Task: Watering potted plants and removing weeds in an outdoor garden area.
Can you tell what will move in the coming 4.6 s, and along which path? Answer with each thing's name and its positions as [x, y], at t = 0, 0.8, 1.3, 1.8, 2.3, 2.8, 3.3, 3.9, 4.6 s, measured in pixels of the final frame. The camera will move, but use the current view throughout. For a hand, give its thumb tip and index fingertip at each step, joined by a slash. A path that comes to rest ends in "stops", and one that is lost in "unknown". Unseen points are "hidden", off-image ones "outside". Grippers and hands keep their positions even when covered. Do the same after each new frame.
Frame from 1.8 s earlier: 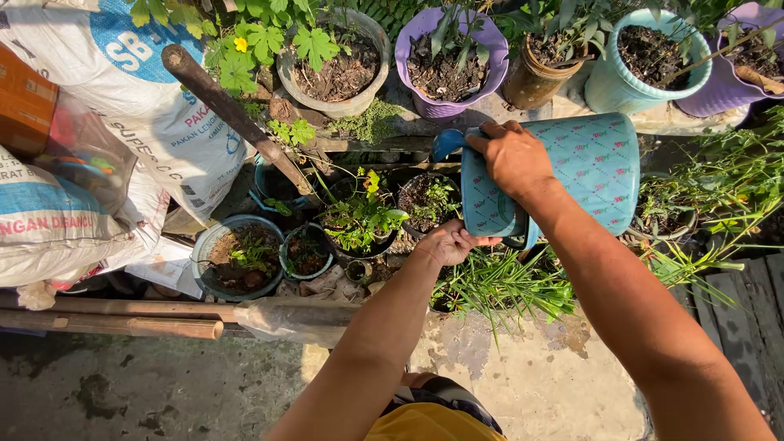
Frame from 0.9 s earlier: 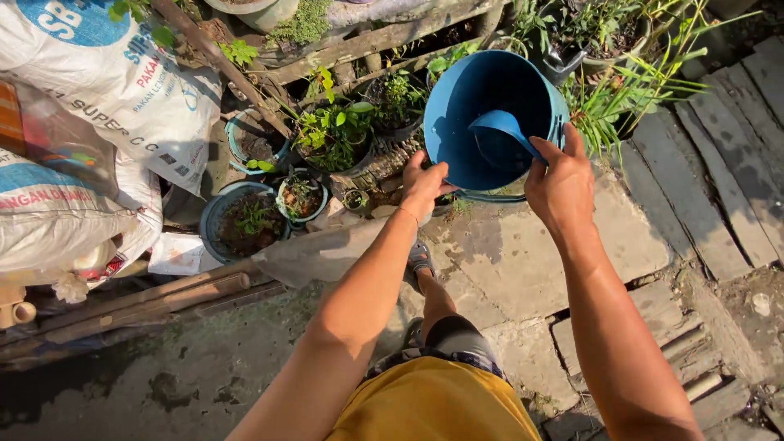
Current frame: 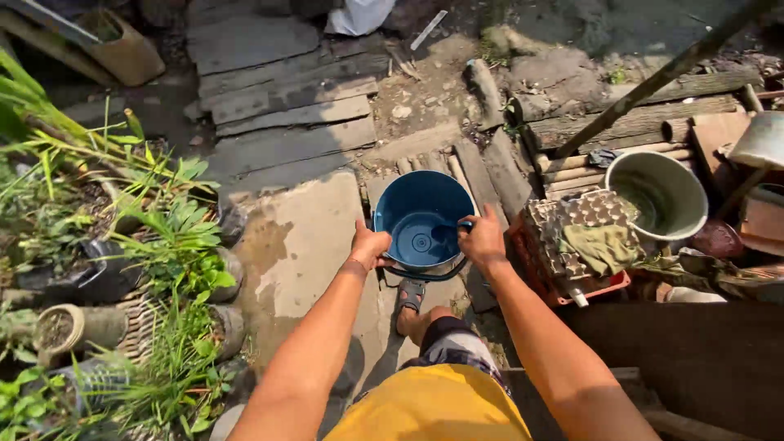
blue plastic bucket: [424, 223] [572, 81] outside outside outside outside outside outside outside
small blue ladle: [448, 232] [567, 98] outside outside outside outside outside outside outside
left hand: [389, 235]/[377, 221] [539, 68]/[534, 72] outside outside outside outside outside outside outside
right hand: [463, 228]/[459, 217] [597, 103]/[590, 113] outside/[656, 11] outside outside outside outside outside outside

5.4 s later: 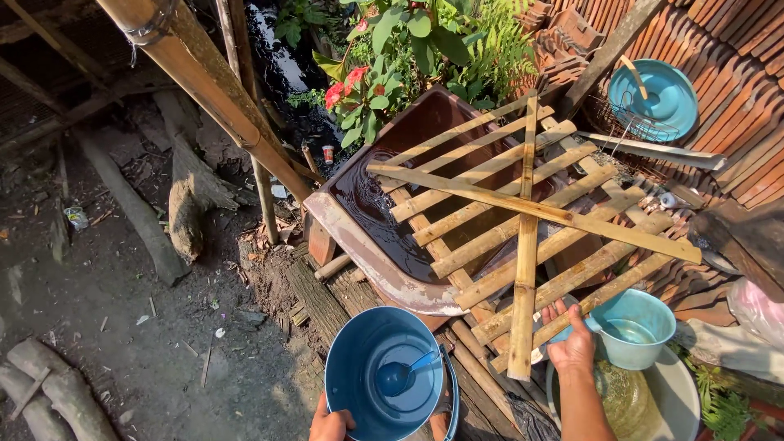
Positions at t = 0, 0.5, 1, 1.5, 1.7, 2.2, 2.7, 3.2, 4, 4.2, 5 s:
blue plastic bucket: [385, 374] [390, 370] [364, 346] [306, 264] [302, 256] [302, 265] [294, 261] [295, 258] [284, 250] [286, 251] [288, 256]
small blue ladle: [402, 374] [403, 368] [370, 348] [294, 276] [287, 262] [292, 280] [292, 281] [293, 276] [279, 257] [283, 255] [290, 264]
light teal water dipper: [632, 328] [572, 271] [579, 255] [376, 181] [375, 190] [363, 193] [332, 191] [305, 196] [379, 188] [372, 196] [319, 201]
bamboo lattice cover: [527, 214] [515, 157] [508, 156] stops
left hand: [347, 419]/[347, 383] [356, 410]/[350, 379] [334, 397]/[327, 367] [297, 309]/[258, 296] [296, 297]/[254, 288] [294, 308]/[264, 294] [295, 292]/[270, 283] [292, 300]/[268, 281] [274, 293]/[243, 269] [273, 295]/[252, 267] [275, 299]/[253, 274]
right hand: [576, 304]/[563, 296] [516, 230]/[509, 228] [511, 257]/[509, 267] [390, 221]/[393, 213] [386, 222]/[392, 219] [377, 207]/[376, 224] [356, 216]/[362, 212] [333, 238]/[335, 228] [391, 229]/[392, 216] [380, 219]/[385, 223] [343, 240]/[345, 237]

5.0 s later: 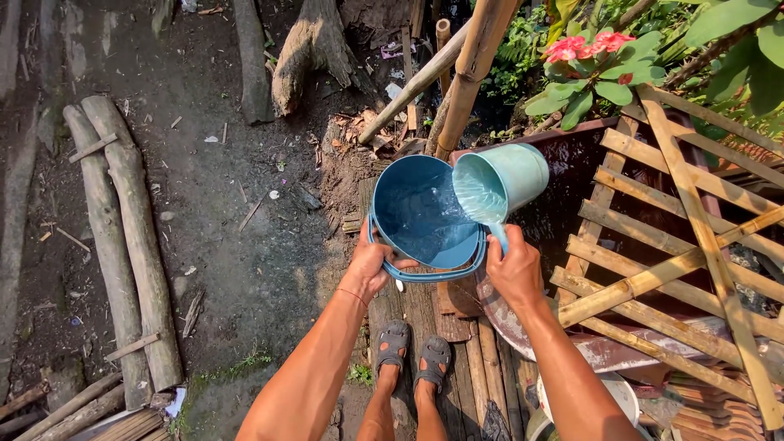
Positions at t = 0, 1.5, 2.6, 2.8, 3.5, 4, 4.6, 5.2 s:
blue plastic bucket: [425, 214] [424, 222] [415, 237] [410, 233] [413, 221] [414, 223] [411, 223] [423, 221]
light teal water dipper: [499, 184] [508, 194] [441, 178] [442, 171] [524, 187] [514, 183] [477, 189] [530, 180]
left hand: [394, 254]/[378, 209] [395, 253]/[394, 221] [382, 210]/[384, 212] [414, 213]/[411, 216] [406, 203]/[410, 208] [433, 205]/[426, 201] [437, 213]/[429, 203] [426, 192]/[426, 207]
right hand: [496, 240]/[497, 235] [508, 239]/[511, 240] [438, 225]/[450, 224] [430, 224]/[442, 223] [512, 222]/[519, 222] [516, 233]/[517, 230] [473, 254]/[479, 246] [521, 227]/[528, 222]

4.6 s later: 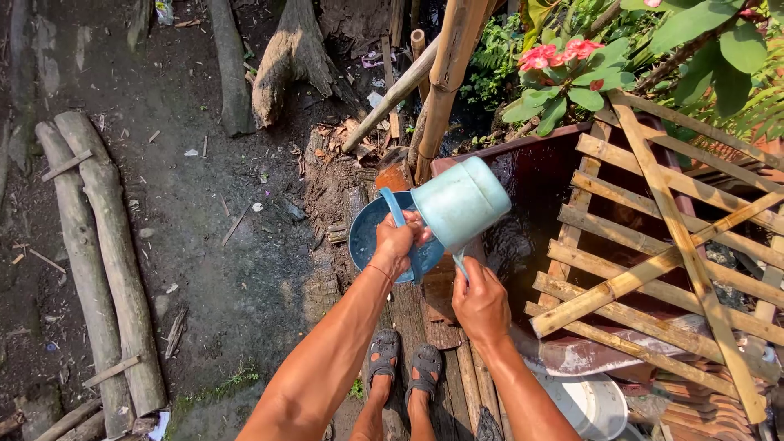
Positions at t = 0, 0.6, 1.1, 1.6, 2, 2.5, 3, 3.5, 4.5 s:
blue plastic bucket: [396, 238] [407, 235] [393, 236] [392, 235] [390, 243] [393, 247] [390, 243] [393, 244] [379, 281]
light teal water dipper: [461, 203] [514, 189] [507, 193] [465, 205] [444, 206] [515, 195] [490, 206] [453, 209] [597, 177]
bamboo lattice cover: [677, 245] [677, 245] [677, 245] [677, 245] [677, 245] [677, 245] [677, 245] [677, 245] [657, 248]
left hand: [422, 227]/[413, 216] [410, 206]/[411, 221] [387, 204]/[390, 219] [394, 204]/[390, 216] [397, 219]/[396, 222] [391, 225]/[388, 233] [390, 220]/[390, 231] [395, 218]/[395, 229] [373, 262]/[374, 273]
right hand: [459, 270]/[464, 262] [508, 237]/[514, 231] [514, 224]/[503, 238] [466, 256]/[470, 246] [456, 269]/[457, 258] [500, 238]/[506, 228] [493, 252]/[497, 246] [454, 273]/[457, 264] [558, 225]/[565, 222]

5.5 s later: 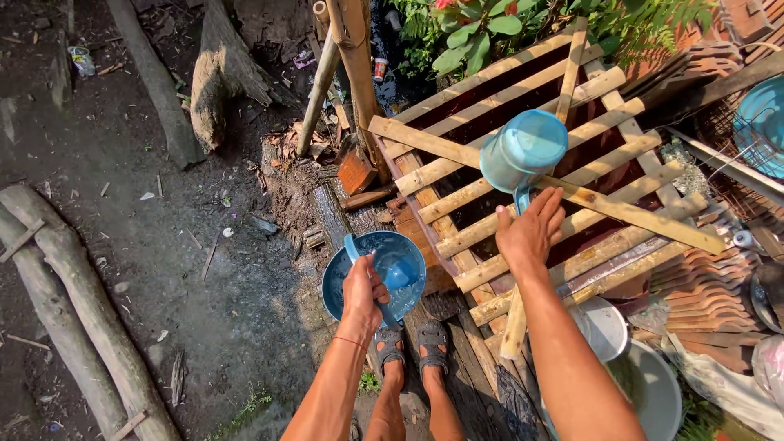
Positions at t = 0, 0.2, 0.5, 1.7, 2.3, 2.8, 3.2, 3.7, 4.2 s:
blue plastic bucket: [374, 279] [383, 292] [400, 317] outside outside outside outside outside outside
small blue ladle: [398, 272] [408, 284] [423, 305] outside hidden hidden hidden hidden hidden
left hand: [370, 259]/[369, 271] [385, 269]/[387, 285] [405, 299]/[408, 308] outside outside outside outside outside outside
right hand: [497, 212]/[543, 194] [420, 285]/[411, 290] [407, 313]/[407, 326] outside outside outside outside outside outside

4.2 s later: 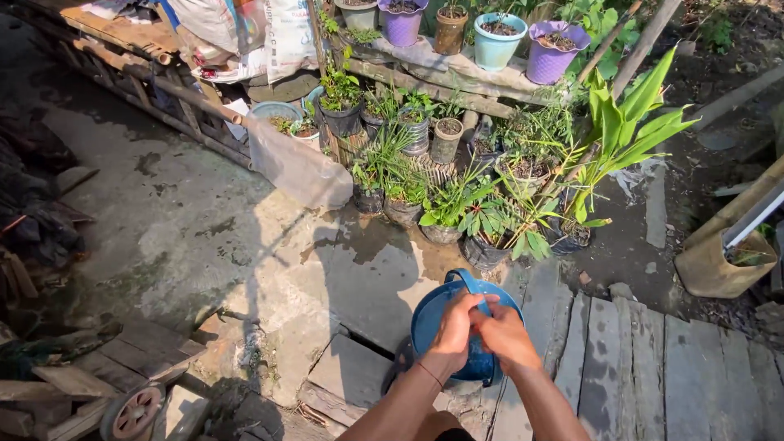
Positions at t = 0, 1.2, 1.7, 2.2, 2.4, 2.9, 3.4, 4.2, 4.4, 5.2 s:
blue plastic bucket: [467, 328] [375, 181] [382, 202] [381, 216] [382, 223] stops
small blue ladle: hidden hidden hidden hidden [386, 217] [383, 230] [383, 231] [393, 188] [393, 159] [416, 66]
left hand: [473, 299]/[487, 303] [379, 155]/[383, 157] [380, 188]/[385, 188] [374, 204]/[373, 201] [360, 216]/[353, 204] [366, 225]/[358, 216] [365, 223]/[360, 208] [382, 197]/[380, 195] [385, 169]/[386, 170] [407, 77]/[409, 76]
right hand: [469, 312]/[469, 320] [378, 182]/[377, 186] [378, 206]/[376, 205] [376, 220]/[377, 218] [381, 216]/[389, 215] [387, 227]/[388, 230] [389, 229]/[392, 231] [401, 198]/[395, 200] [401, 168]/[395, 171] [422, 77]/[417, 77]

